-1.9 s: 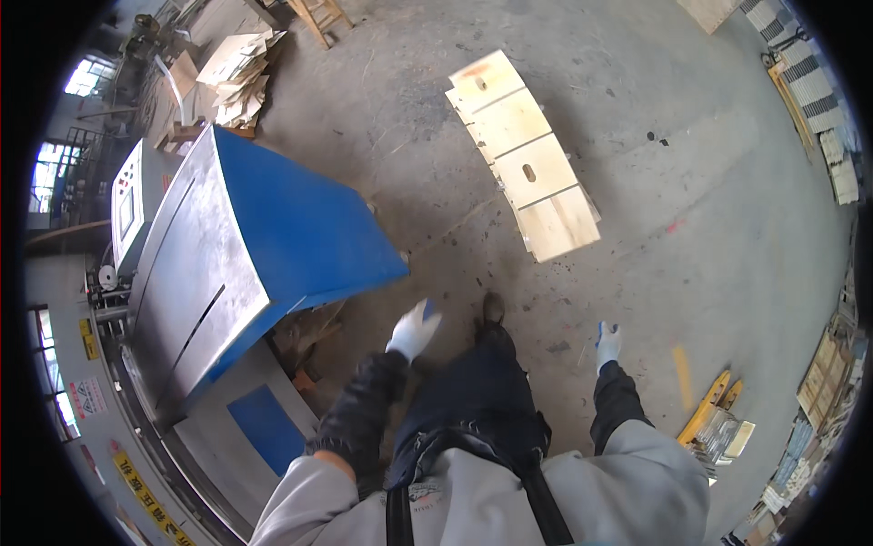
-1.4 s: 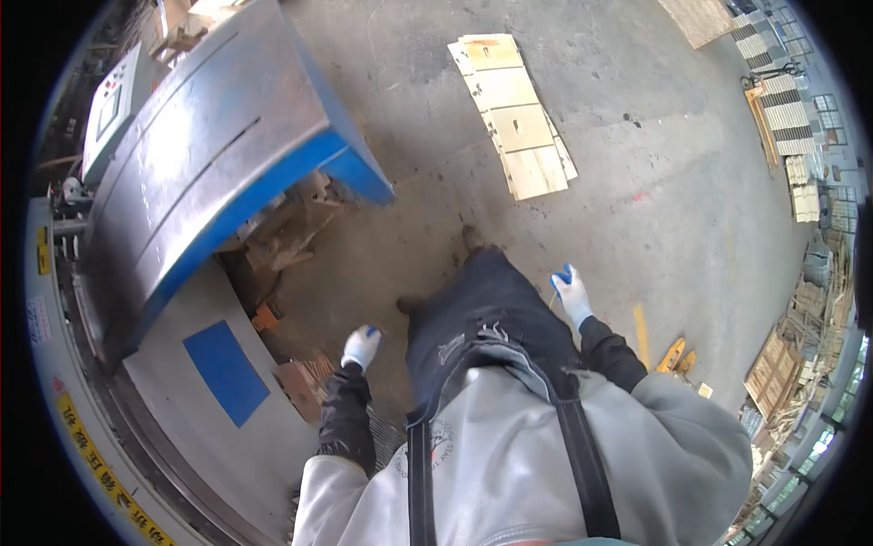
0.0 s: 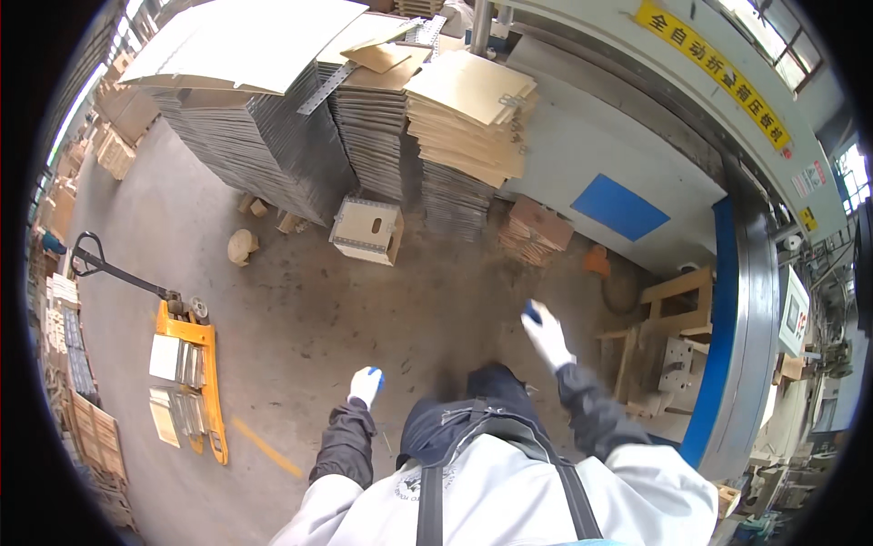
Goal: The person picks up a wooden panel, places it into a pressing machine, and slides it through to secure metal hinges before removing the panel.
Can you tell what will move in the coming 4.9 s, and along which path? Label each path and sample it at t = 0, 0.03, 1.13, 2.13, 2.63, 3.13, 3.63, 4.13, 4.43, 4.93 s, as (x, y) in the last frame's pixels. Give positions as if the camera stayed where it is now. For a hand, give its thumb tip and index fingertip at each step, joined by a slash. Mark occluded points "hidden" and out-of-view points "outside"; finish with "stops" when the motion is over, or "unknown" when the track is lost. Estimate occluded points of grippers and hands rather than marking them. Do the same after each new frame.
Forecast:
plywood panel with metal tabs: (468, 86) (468, 86) (547, 144) (761, 205) (767, 213) (767, 211) (777, 217) stops
left hand: (378, 372)/(381, 376) (375, 364)/(379, 367) (476, 150)/(490, 156) (739, 206)/(735, 194) (747, 216)/(751, 207) (750, 212)/(751, 200) (779, 247)/(776, 249) (780, 255)/(777, 250) (780, 258)/(776, 249) (777, 262)/(772, 257)
right hand: (524, 319)/(532, 304) (521, 295)/(530, 278) (586, 216)/(579, 193) (778, 256)/(778, 252) (763, 235)/(771, 241) (768, 233)/(776, 239) (798, 245)/(795, 233) (793, 244)/(791, 237) (781, 232)/(780, 232) (775, 236)/(777, 238)

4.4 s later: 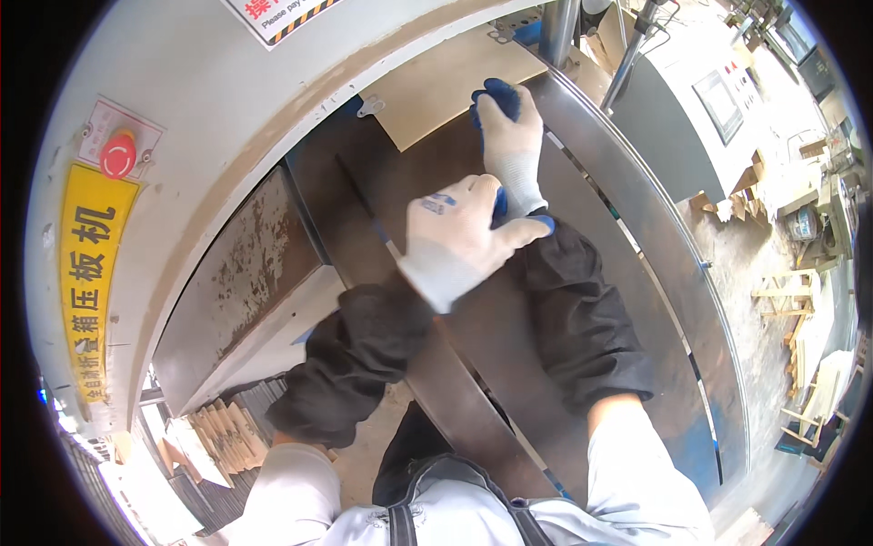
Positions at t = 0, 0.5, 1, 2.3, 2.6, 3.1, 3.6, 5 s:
plywood panel with metal tabs: (447, 82) (447, 82) (447, 82) (447, 82) (438, 83) stops
left hand: (529, 211)/(490, 211) (526, 245)/(498, 251) (506, 315)/(511, 288) (386, 161)/(366, 132) (403, 148)/(387, 126) (404, 143)/(389, 121) (388, 265)/(370, 231) (415, 314)/(412, 279)
right hand: (486, 94)/(490, 85) (479, 132)/(497, 110) (406, 320)/(386, 282) (478, 110)/(517, 75) (467, 108)/(513, 72) (427, 133)/(475, 85) (430, 128)/(478, 80) (422, 129)/(475, 80)

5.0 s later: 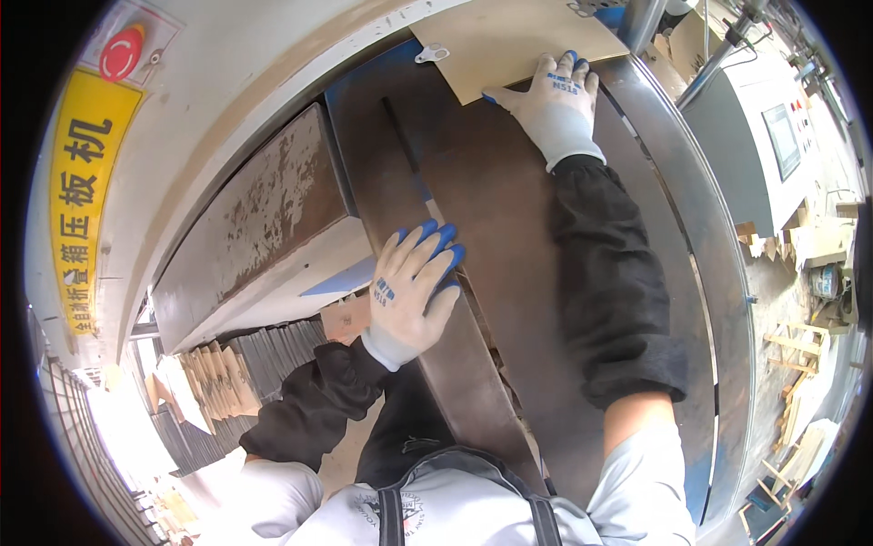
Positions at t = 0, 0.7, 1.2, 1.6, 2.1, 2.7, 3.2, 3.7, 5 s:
plywood panel with metal tabs: (516, 44) hidden hidden (519, 40) (526, 50) (531, 68) (545, 67) (537, 181) (593, 190)
left hand: (448, 289)/(454, 249) (445, 287)/(454, 254) (443, 287)/(451, 253) (442, 285)/(452, 257) (434, 283)/(445, 258) (447, 278)/(453, 258) (452, 285)/(458, 270) (441, 305)/(447, 291) (468, 123)/(457, 94)

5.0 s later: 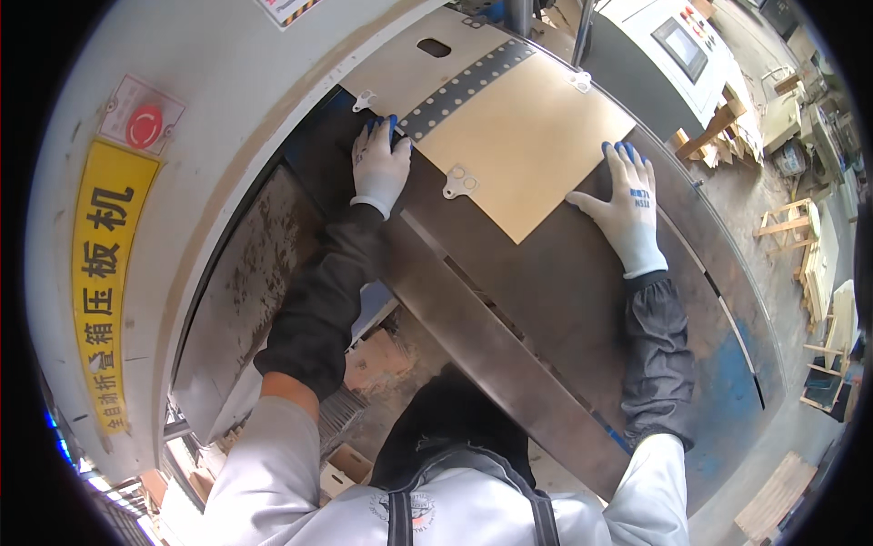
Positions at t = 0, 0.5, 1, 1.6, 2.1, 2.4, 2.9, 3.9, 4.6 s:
plywood panel with metal tabs: (521, 147) (515, 137) (518, 137) (516, 129) (518, 130) (531, 128) (535, 124) (523, 128) (520, 133)
left hand: (407, 138)/(391, 118) (396, 126)/(384, 109) (401, 129)/(389, 112) (402, 128)/(387, 111) (394, 128)/(384, 113) (406, 171)/(394, 150) (422, 275)/(407, 243) (464, 295)/(452, 264) (460, 300)/(455, 273)
right hand: (575, 192)/(613, 143) (561, 182)/(599, 131) (562, 182)/(602, 135) (560, 179)/(601, 133) (556, 181)/(601, 134) (552, 177)/(592, 134) (538, 170)/(577, 125) (559, 173)/(599, 129) (561, 176)/(600, 130)

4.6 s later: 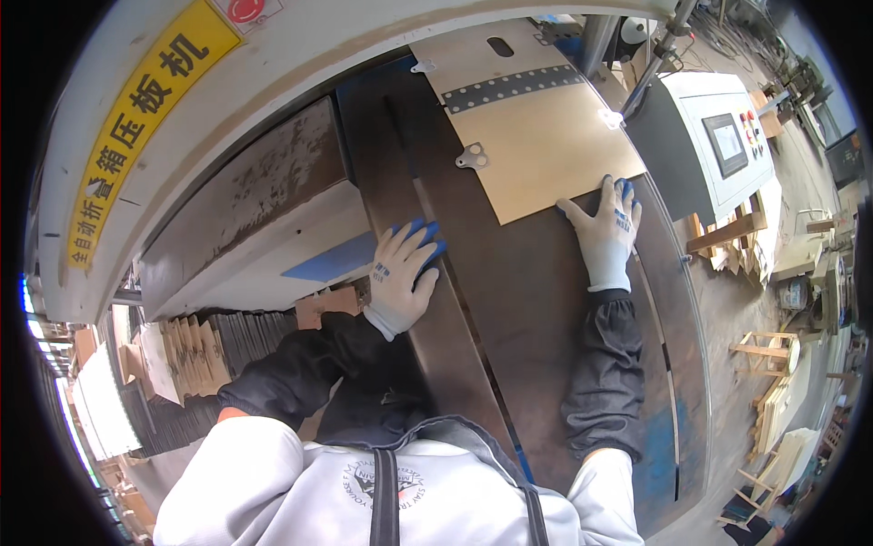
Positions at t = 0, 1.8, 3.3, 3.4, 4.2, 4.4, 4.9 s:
plywood panel with metal tabs: (543, 153) (551, 152) (598, 444) (599, 444) (588, 333) (601, 321) (595, 304)
left hand: (431, 271)/(436, 245) (431, 287)/(442, 272) (419, 255)/(429, 234) (415, 259)/(425, 237) (446, 144)/(437, 115) (450, 135)/(442, 107) (457, 121)/(448, 97)
right hand: (563, 203)/(615, 178) (618, 193)/(632, 185) (613, 464)/(646, 452) (612, 464)/(645, 452) (600, 398)/(644, 373) (603, 391)/(654, 357) (581, 389)/(644, 347)

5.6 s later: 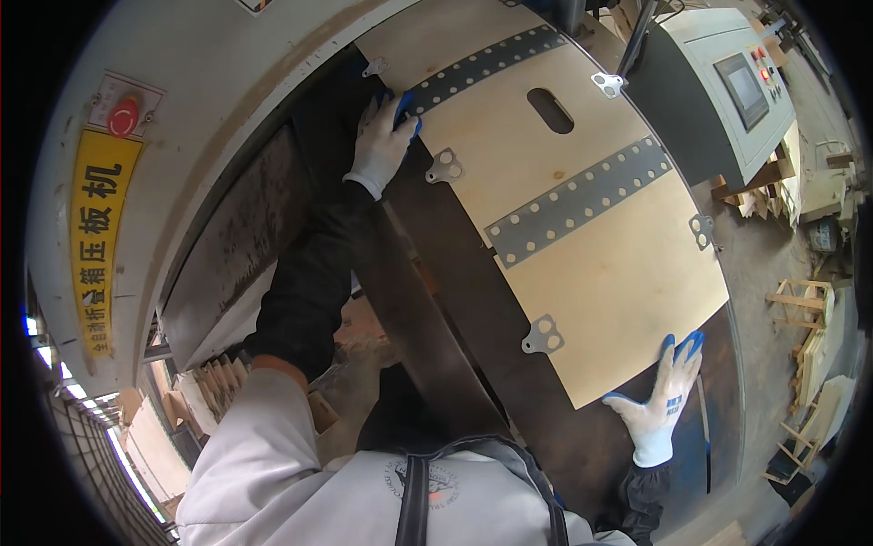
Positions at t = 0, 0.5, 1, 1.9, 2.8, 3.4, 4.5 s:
plywood panel with metal tabs: (614, 293) (622, 283) (624, 289) (621, 278) (610, 284) (620, 279) (621, 276)
left hand: (416, 120)/(405, 95) (420, 113)/(407, 92) (361, 66)/(347, 59) (437, 309)/(435, 278) (407, 313)/(422, 293) (421, 313)/(429, 296) (427, 307)/(434, 294)

